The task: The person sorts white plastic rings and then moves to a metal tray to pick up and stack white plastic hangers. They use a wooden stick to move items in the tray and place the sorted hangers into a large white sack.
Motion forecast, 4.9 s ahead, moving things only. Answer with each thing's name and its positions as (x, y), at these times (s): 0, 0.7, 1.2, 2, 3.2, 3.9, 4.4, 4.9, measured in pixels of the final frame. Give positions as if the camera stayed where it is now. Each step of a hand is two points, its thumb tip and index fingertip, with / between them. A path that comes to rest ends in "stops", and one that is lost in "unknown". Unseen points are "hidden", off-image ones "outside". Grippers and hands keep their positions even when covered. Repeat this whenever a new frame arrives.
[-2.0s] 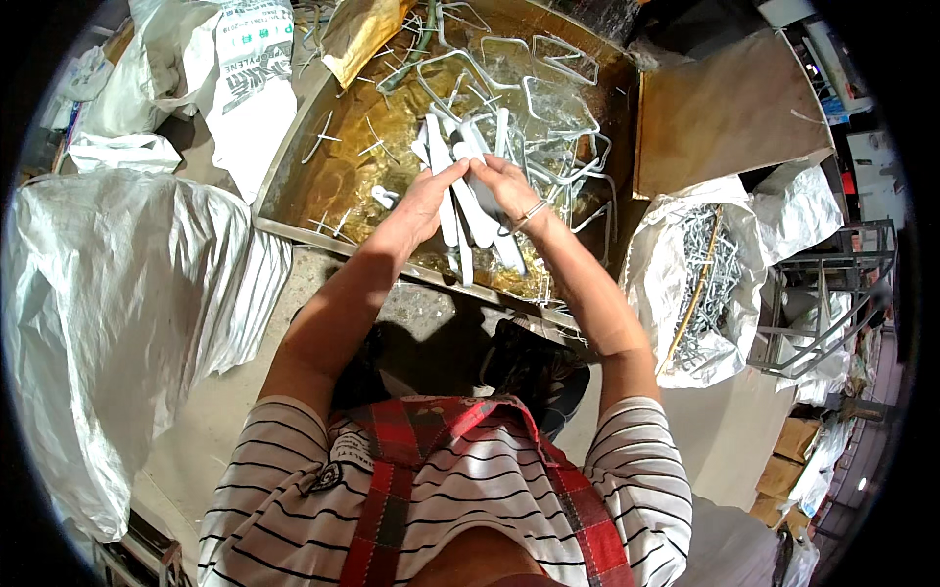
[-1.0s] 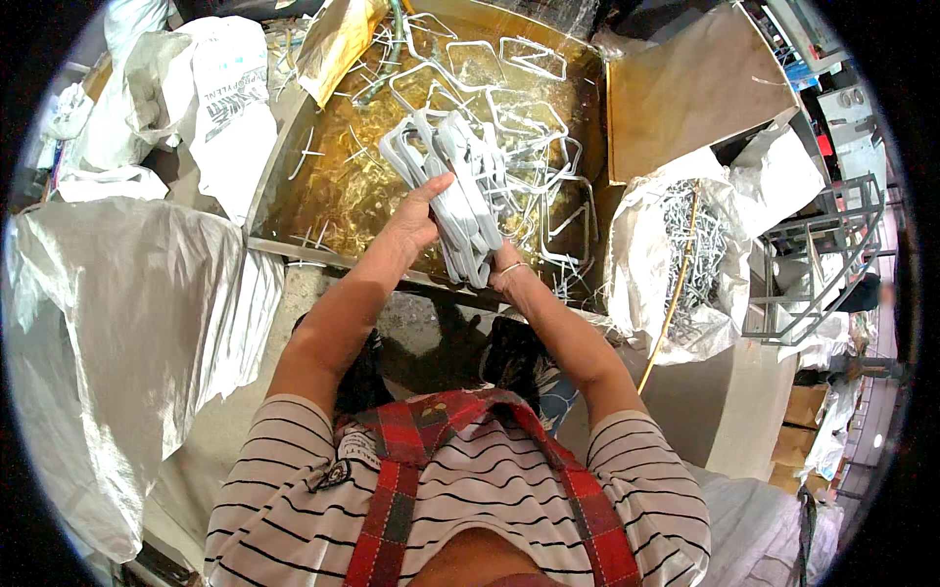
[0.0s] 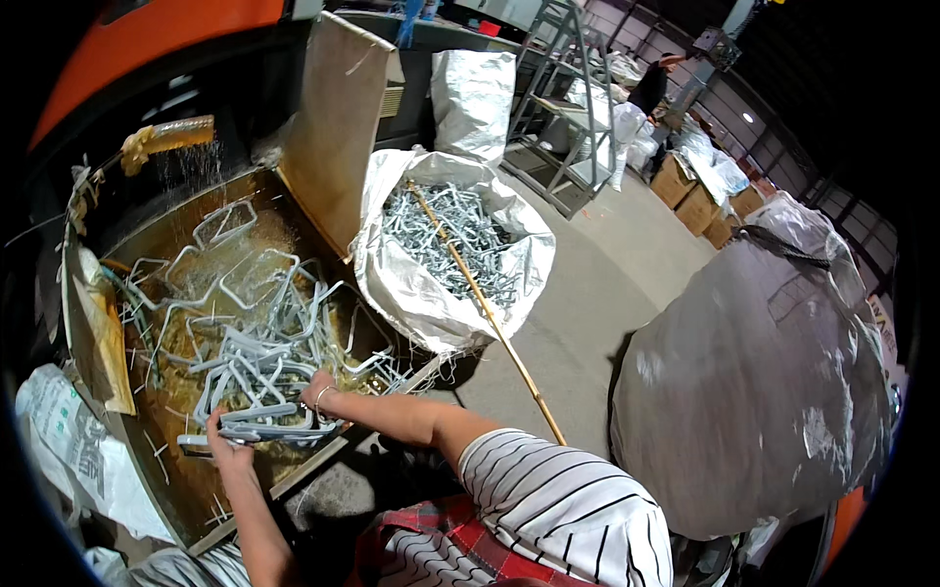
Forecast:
bunch of grey-white plastic handles: (257, 431) (199, 425) (197, 397) (204, 415) (171, 422) (209, 445) (253, 436) (236, 428)
small bunch of grey plastic handles: (286, 389) (323, 324) (250, 371) hidden hidden hidden hidden hidden
left hand: (214, 411)/(220, 410) (152, 426)/(156, 415) (224, 391)/(219, 374) (173, 407)/(180, 404) (194, 410)/(191, 407) (174, 419)/(216, 401) (192, 434)/(206, 416) (178, 455)/(189, 430)
right hand: (305, 394)/(309, 389) (368, 324)/(380, 311) (265, 332)/(227, 320) (259, 433)/(218, 395) (405, 249)/(420, 198) (278, 433)/(272, 418) (268, 391)/(266, 364) (265, 402)/(267, 399)

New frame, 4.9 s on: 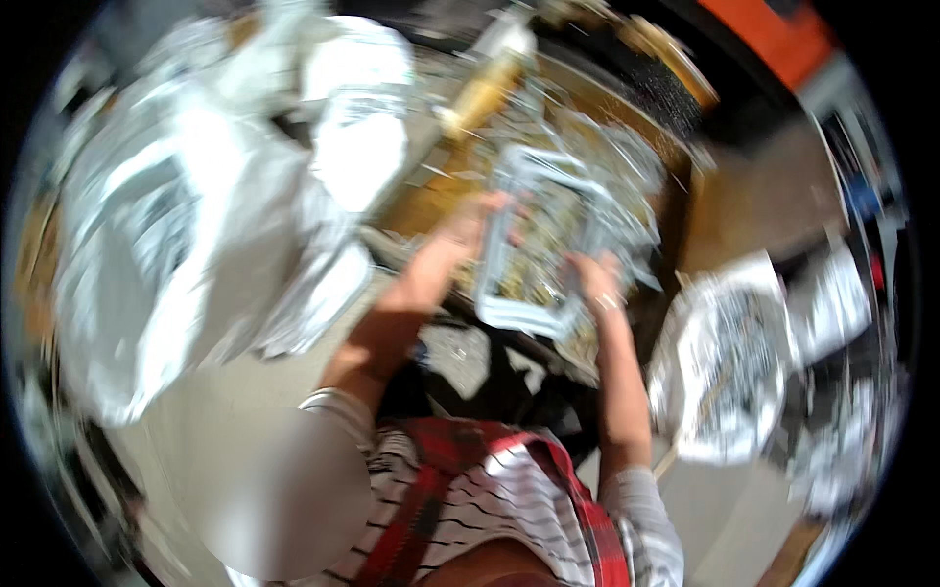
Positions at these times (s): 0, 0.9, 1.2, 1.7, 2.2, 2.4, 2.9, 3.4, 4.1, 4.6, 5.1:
bunch of grey-white plastic handles: (540, 242) (137, 229) (172, 222) (163, 265) hidden hidden hidden hidden hidden hidden hidden
bunch of grey-white plastic handles: hidden hidden hidden hidden hidden hidden hidden (597, 241) (598, 223) (640, 203) (591, 249)
large white woven sack: (184, 249) (223, 219) (222, 206) (223, 263) stops
left hand: (507, 194)/(526, 200) (70, 327)/(72, 311) (61, 312)/(66, 299) (383, 272)/(390, 253) (492, 199)/(489, 206) (499, 201)/(501, 211) (517, 229)/(515, 241) (516, 233)/(514, 243) (517, 227)/(518, 233) (532, 211)/(529, 207) (560, 246)/(561, 241)
right hand: (568, 261)/(567, 261) (169, 215)/(184, 203) (168, 260)/(200, 228) (532, 158)/(547, 155) (563, 288)/(563, 285) (547, 294)/(551, 292) (612, 261)/(613, 257) (580, 283)/(586, 279) (572, 252)/(578, 251) (658, 197)/(666, 190) (575, 226)/(591, 232)

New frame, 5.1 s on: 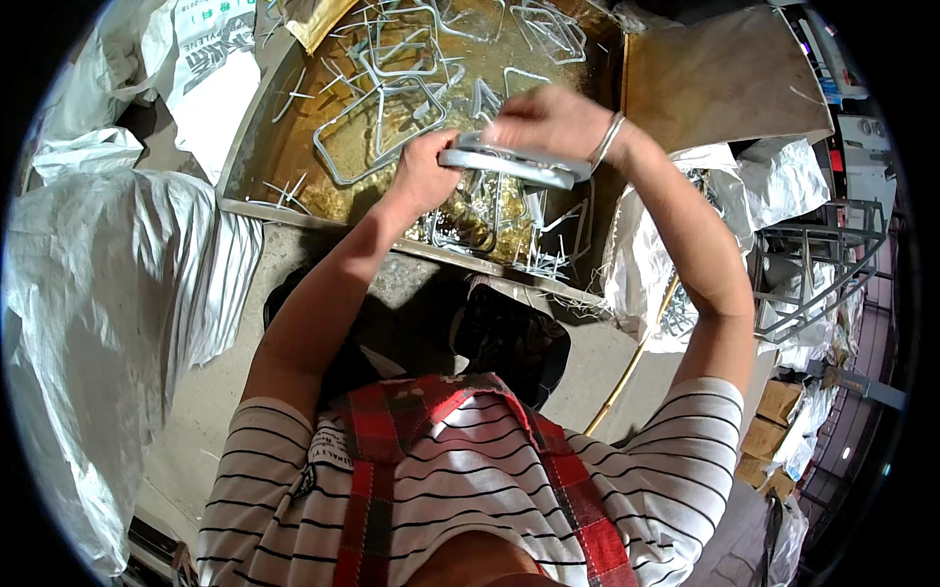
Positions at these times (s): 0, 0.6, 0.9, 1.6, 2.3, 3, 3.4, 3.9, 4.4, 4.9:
bunch of grey-white plastic handles: (514, 161) (467, 221) (501, 162) (408, 139) (327, 113) (349, 128) (380, 104) (385, 104) (385, 106) (304, 103)
small bunch of grey plastic handles: hidden (505, 104) (507, 105) (520, 73) hidden hidden hidden hidden hidden hidden
small bunch of grey plastic handles: hidden hidden hidden hidden (525, 120) (506, 139) (501, 113) (461, 71) hidden hidden
left hand: (470, 159)/(471, 151) (507, 270)/(480, 256) (445, 167)/(451, 159) (417, 100)/(429, 111) (353, 88)/(358, 80) (360, 97)/(358, 101) (428, 116)/(432, 86) (420, 99)/(410, 82) (341, 77)/(344, 85) (365, 84)/(355, 86)
right hand: (485, 137)/(511, 138) (456, 110)/(474, 124) (524, 124)/(529, 119) (567, 88)/(568, 106) (499, 150)/(503, 138) (518, 177)/(510, 169) (539, 104)/(523, 87) (483, 66)/(483, 13) (450, 119)/(461, 105) (544, 129)/(543, 96)

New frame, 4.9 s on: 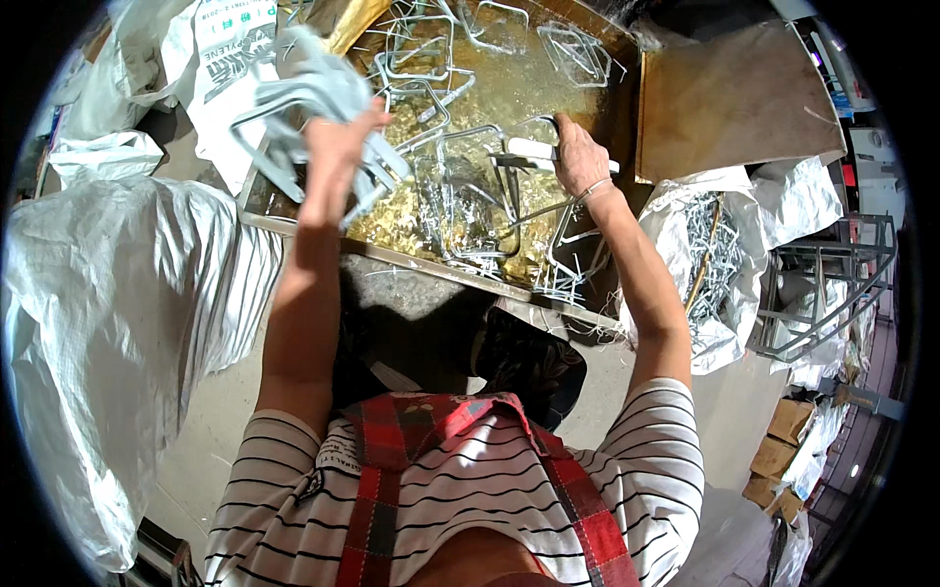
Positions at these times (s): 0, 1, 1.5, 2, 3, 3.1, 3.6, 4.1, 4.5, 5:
bunch of grey-white plastic handles: (323, 125) (419, 148) (379, 144) (386, 142) (425, 156) (419, 153) (365, 124) (367, 125) (435, 161) (432, 182)
small bunch of grey plastic handles: hidden (582, 246) (586, 230) (558, 201) (485, 137) (466, 119) (503, 182) (552, 192) (519, 144) hidden
left hand: (384, 107)/(374, 108) (446, 157)/(445, 137) (374, 109)/(384, 115) (401, 126)/(401, 129) (440, 132)/(439, 136) (405, 107)/(413, 116) (322, 100)/(337, 108) (404, 115)/(397, 110) (456, 157)/(463, 140) (455, 191)/(461, 152)
right hand: (562, 151)/(560, 118) (478, 131)/(474, 103) (554, 212)/(566, 211) (522, 197)/(534, 195) (425, 191)/(448, 146) (491, 155)/(528, 120) (533, 199)/(531, 200) (596, 168)/(582, 146) (517, 93)/(493, 61) (513, 160)/(431, 61)

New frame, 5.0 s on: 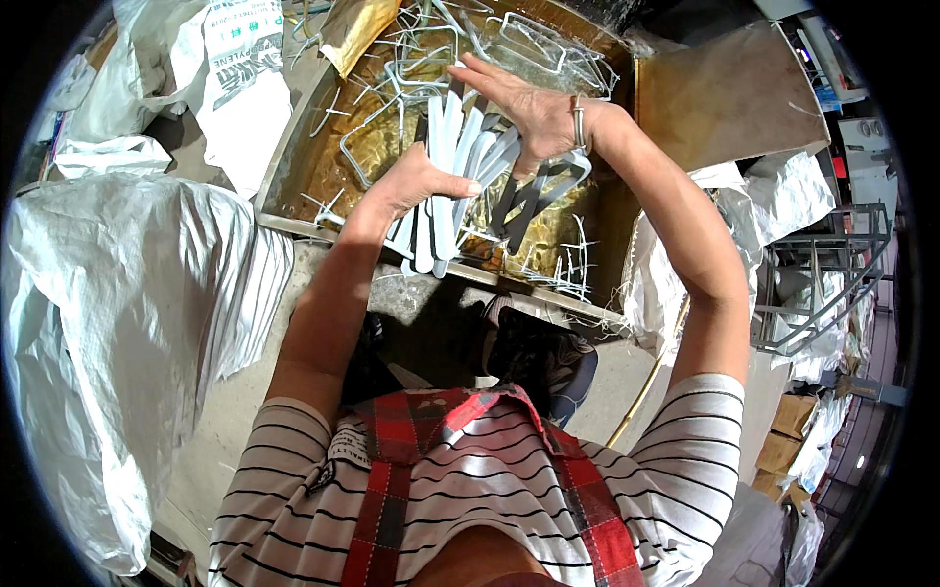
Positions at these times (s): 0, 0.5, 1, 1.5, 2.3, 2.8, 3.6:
bunch of grey-white plastic handles: (452, 179) (426, 140) (435, 125) (376, 104) (405, 122) (495, 171) (461, 174)
thin white plastic scraps: hidden hidden (443, 140) (509, 157) hidden hidden hidden
left hand: (475, 187)/(477, 153) (404, 110)/(417, 119) (388, 100)/(405, 109) (299, 111)/(324, 106) (429, 125)/(400, 105) (505, 236)/(506, 203) (392, 118)/(438, 145)
right hand: (526, 159)/(452, 68) (484, 226)/(448, 134) (452, 188)/(451, 189) (478, 155)/(475, 154) (714, 233)/(765, 218) (539, 154)/(526, 152) (500, 247)/(509, 205)

